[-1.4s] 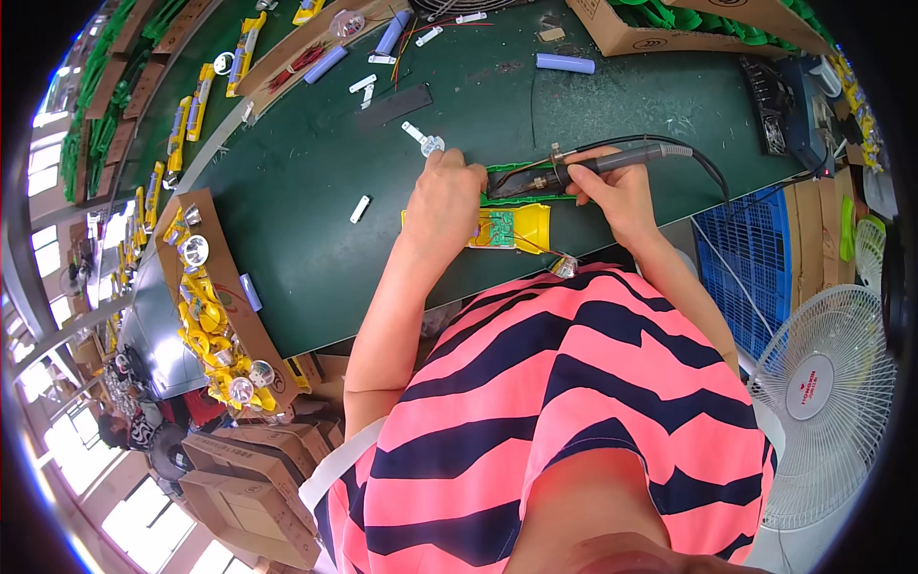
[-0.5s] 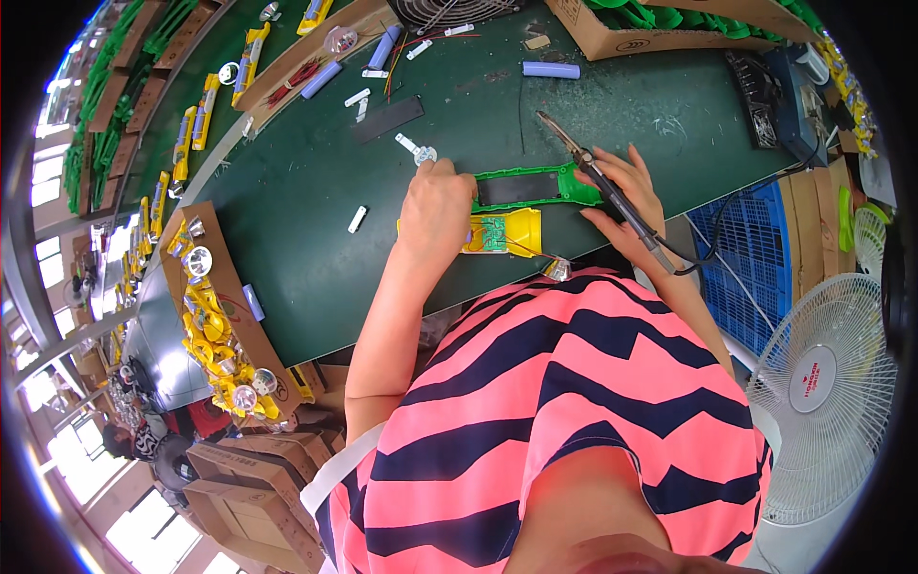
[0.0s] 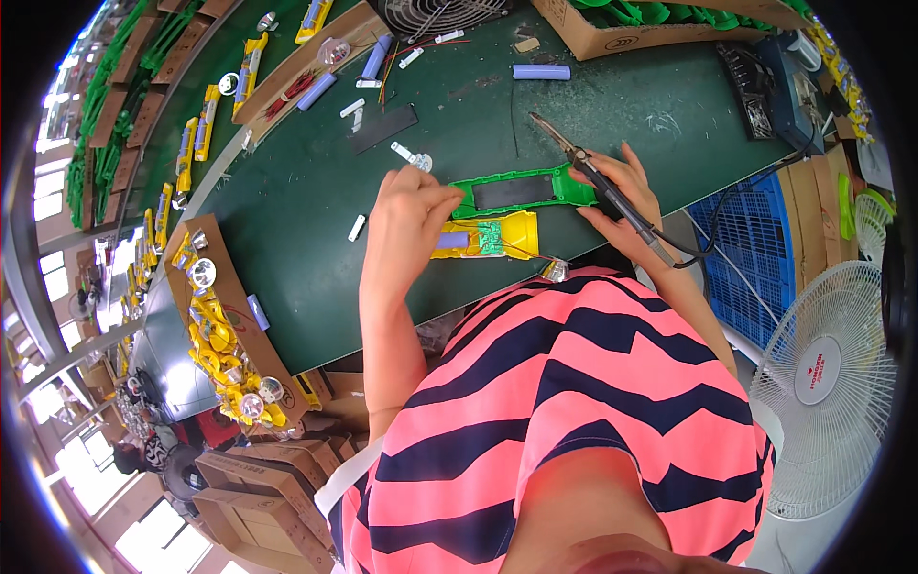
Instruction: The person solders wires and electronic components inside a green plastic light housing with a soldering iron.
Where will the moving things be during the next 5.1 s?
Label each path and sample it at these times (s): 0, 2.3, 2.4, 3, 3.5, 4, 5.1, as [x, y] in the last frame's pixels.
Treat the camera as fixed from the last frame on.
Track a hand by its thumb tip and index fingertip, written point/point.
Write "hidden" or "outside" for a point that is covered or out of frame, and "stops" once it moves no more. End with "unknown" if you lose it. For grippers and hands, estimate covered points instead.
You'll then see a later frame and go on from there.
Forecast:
grey soldering iron: [605, 187] [630, 152] [629, 150] [614, 146] [628, 148] [645, 198] [608, 145]
left hand: [451, 209]/[461, 198] [511, 196]/[516, 194] [508, 195]/[511, 194] [505, 191]/[505, 191] stops
right hand: [586, 208]/[588, 167] [618, 160]/[612, 146] [608, 161]/[602, 147] [588, 162]/[583, 148] [607, 164]/[602, 150] [617, 198]/[624, 173] [596, 150]/[590, 139]

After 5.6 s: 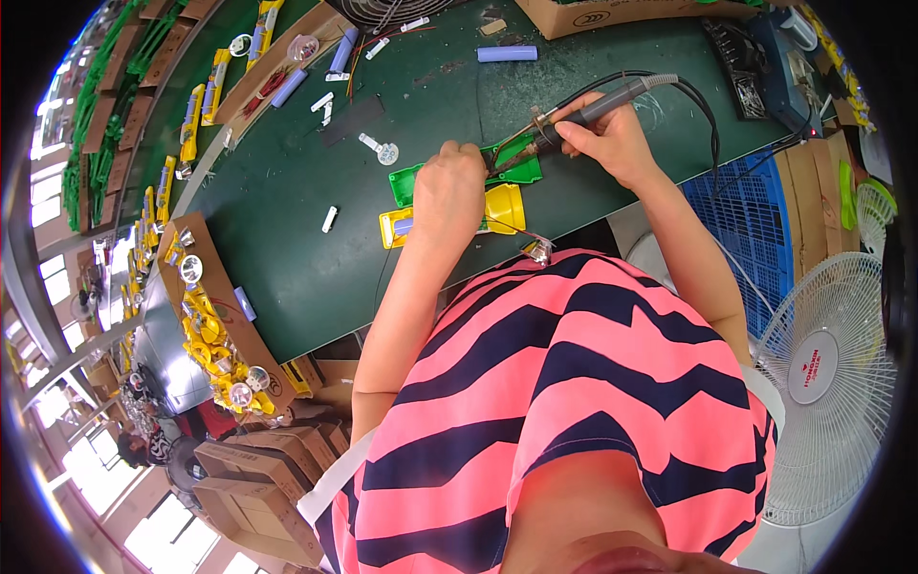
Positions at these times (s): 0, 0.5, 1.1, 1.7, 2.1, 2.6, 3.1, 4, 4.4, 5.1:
grey soldering iron: [575, 122] [606, 172] [553, 171] [575, 159] [572, 179] [608, 216] [597, 208] [597, 208] [622, 192] [712, 156]
green plastic light housing: [478, 168] [481, 169] [452, 168] [466, 148] [460, 148] [460, 148] [460, 148] [460, 148] [460, 148] [458, 175]
yellow light housing with battery and circuit board: [456, 217] [456, 217] [456, 217] [456, 217] [449, 196] [454, 195] [454, 195] [453, 197] [454, 193] [469, 201]
left hand: [479, 172]/[473, 169] [480, 171]/[476, 169] [506, 172]/[499, 164] [417, 236]/[418, 234] [458, 213]/[460, 203] [464, 223]/[475, 204] [464, 227]/[477, 206] [464, 224]/[476, 209] [468, 218]/[478, 204] [444, 231]/[420, 214]
right hand: [558, 131]/[556, 121] [577, 178]/[576, 156] [533, 219]/[536, 143] [541, 182]/[533, 118] [542, 203]/[549, 160] [577, 216]/[580, 198] [568, 212]/[573, 195] [570, 212]/[573, 195] [602, 195]/[605, 174] [701, 149]/[710, 134]

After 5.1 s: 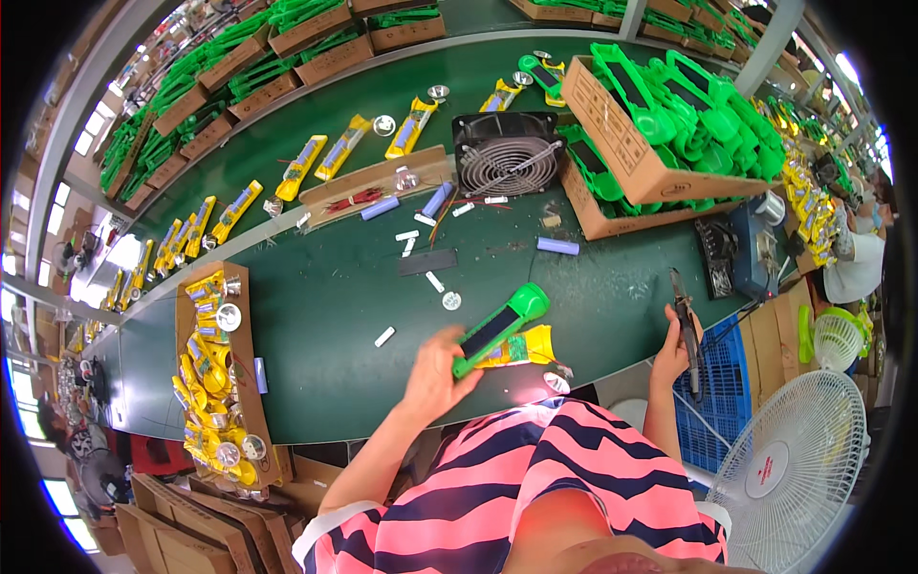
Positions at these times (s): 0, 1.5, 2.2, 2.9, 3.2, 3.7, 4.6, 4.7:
grey soldering iron: [686, 327] [759, 290] [747, 78] [652, 320] [604, 353] [582, 358] [566, 341] [567, 342]
green plastic light housing: [498, 329] [496, 87] [496, 87] [496, 87] [496, 87] hidden hidden hidden
yellow light housing with battery and circuit board: [509, 350] [527, 93] [527, 93] [527, 93] [527, 93] hidden hidden hidden
green plastic light housing: hidden hidden [711, 87] [592, 284] [559, 318] [516, 345] [507, 348] [507, 349]
yellow light housing with battery and circuit board: [412, 126] [413, 79] [480, 367] [479, 363] [474, 378] [482, 380] stops
left hand: [475, 371]/[463, 352] [397, 109]/[391, 84] [476, 402]/[473, 359] [543, 364]/[550, 336] [538, 382]/[545, 374] [465, 341]/[466, 339] [472, 347]/[475, 347] [472, 347]/[475, 347]
right hand: [678, 323]/[686, 311] [755, 282]/[767, 272] [696, 71]/[716, 60] [631, 335]/[651, 311] [595, 357]/[604, 337] [564, 366]/[566, 348] [552, 344]/[551, 337] [551, 345]/[551, 336]

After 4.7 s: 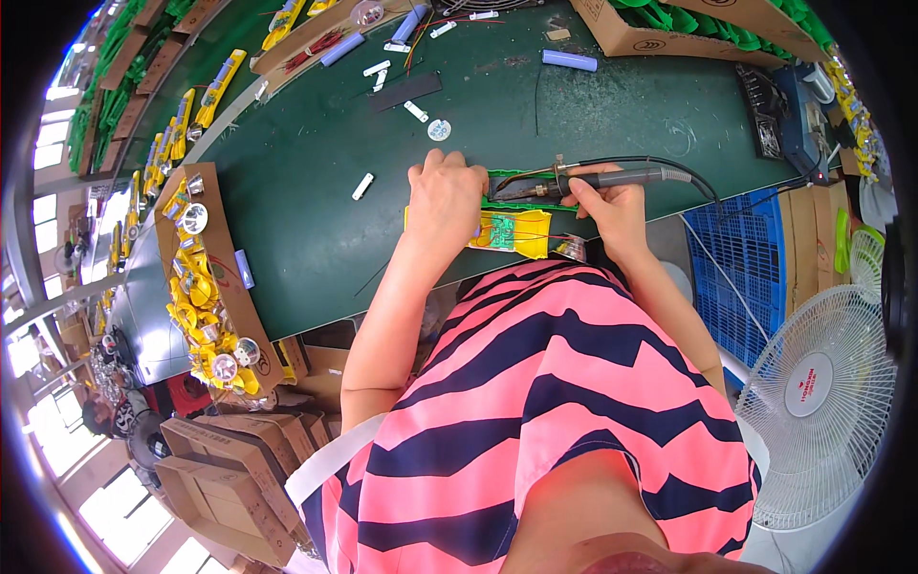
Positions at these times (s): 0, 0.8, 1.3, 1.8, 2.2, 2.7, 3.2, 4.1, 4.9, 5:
grey soldering iron: [591, 181] [607, 196] [593, 193] [633, 203] [636, 200] [625, 196] [621, 183] [644, 175] [612, 165] [612, 166]
green plastic light housing: [516, 189] [520, 190] [519, 190] [526, 192] [531, 190] [532, 193] [535, 186] [498, 184] [503, 192] [504, 193]
left hand: [472, 191]/[477, 190] [471, 190]/[475, 189] [468, 190]/[476, 190] [469, 192]/[476, 192] [469, 191]/[474, 190] [470, 190]/[472, 185] [521, 225]/[534, 215] [504, 188]/[507, 186] [500, 197]/[506, 192] [500, 197]/[506, 192]
right hand: [571, 184]/[570, 174] [595, 200]/[597, 186] [572, 196]/[573, 187] [616, 204]/[621, 185] [609, 219]/[624, 185] [599, 223]/[616, 179] [598, 214]/[610, 171] [616, 186]/[622, 164] [592, 181]/[589, 166] [591, 182]/[590, 167]

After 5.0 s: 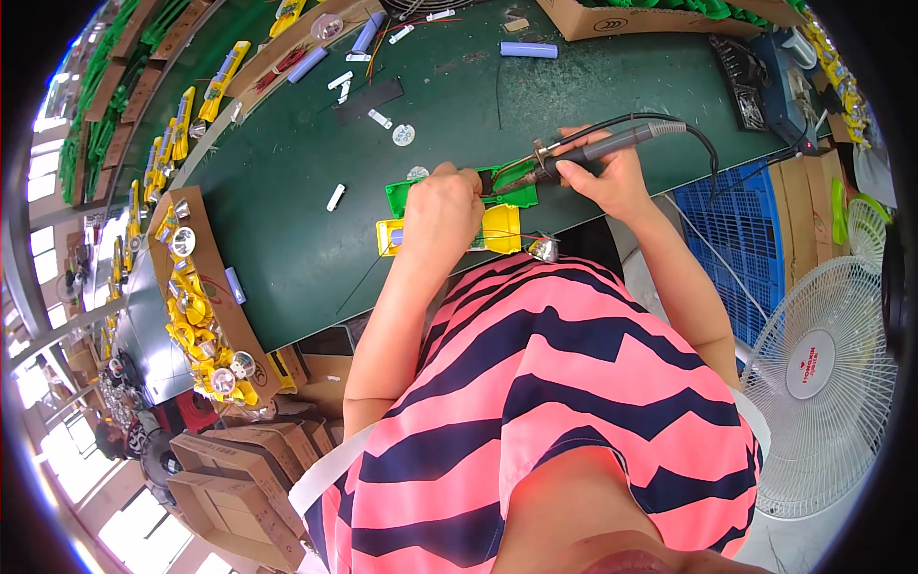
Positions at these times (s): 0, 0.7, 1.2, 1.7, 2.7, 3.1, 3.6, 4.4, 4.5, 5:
grey soldering iron: [581, 154] [549, 195] [509, 220] [541, 170] [556, 138] [556, 139] [559, 141] [595, 168] [601, 166] [616, 163]
green plastic light housing: [473, 191] [475, 183] [470, 196] [466, 154] [453, 161] [454, 163] [455, 159] [477, 156] stops
yellow light housing with battery and circuit board: [450, 234] [450, 234] [450, 234] [450, 234] [457, 205] [459, 206] [459, 202] [469, 199] [469, 198] [475, 189]
left hand: [470, 195]/[476, 190] [470, 191]/[472, 187] [461, 203]/[459, 202] [397, 226]/[397, 221] [496, 215]/[496, 206] [497, 221]/[496, 210] [497, 221]/[497, 209] [469, 221]/[464, 219] [469, 218]/[463, 215] [461, 202]/[459, 192]
right hand: [560, 172]/[558, 156] [525, 240]/[533, 176] [499, 265]/[495, 194] [528, 216]/[515, 152] [548, 192]/[541, 122] [550, 195]/[542, 122] [552, 196]/[544, 123] [570, 170]/[572, 150] [577, 169]/[583, 148] [577, 163]/[587, 140]

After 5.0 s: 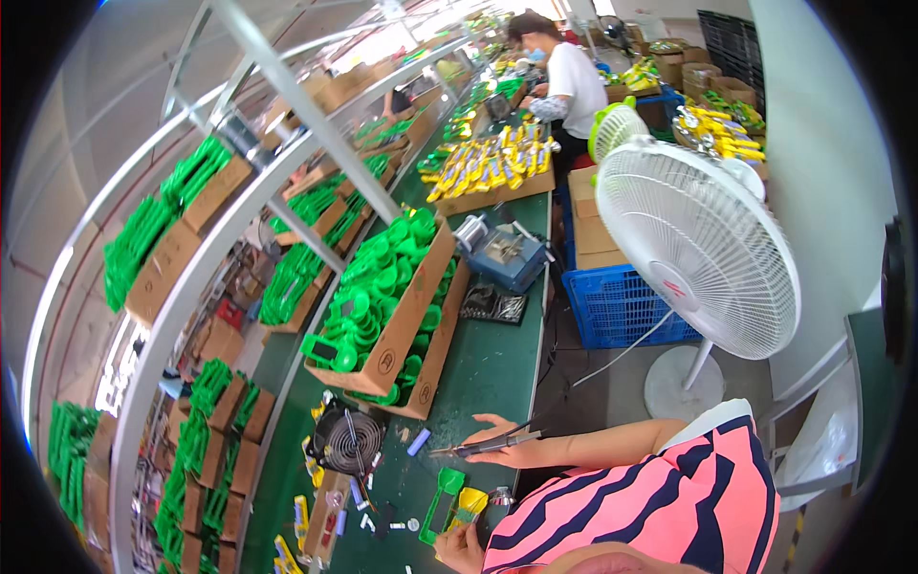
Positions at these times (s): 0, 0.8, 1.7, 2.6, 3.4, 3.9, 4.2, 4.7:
grey soldering iron: [488, 443] [482, 428] [493, 424] [496, 432] [497, 429] [506, 434] [503, 433] [497, 443]
left hand: [471, 529]/[465, 526] [461, 520]/[454, 531] [470, 524]/[463, 531] [477, 531]/[472, 536] [476, 530]/[467, 535] [479, 535]/[473, 538] [476, 532]/[470, 536] [476, 543]/[465, 546]
right hand: [475, 465]/[466, 453] [468, 453]/[462, 441] [477, 443]/[473, 432] [484, 450]/[479, 442] [486, 447]/[481, 440] [496, 447]/[492, 438] [492, 447]/[487, 438] [486, 462]/[481, 454]

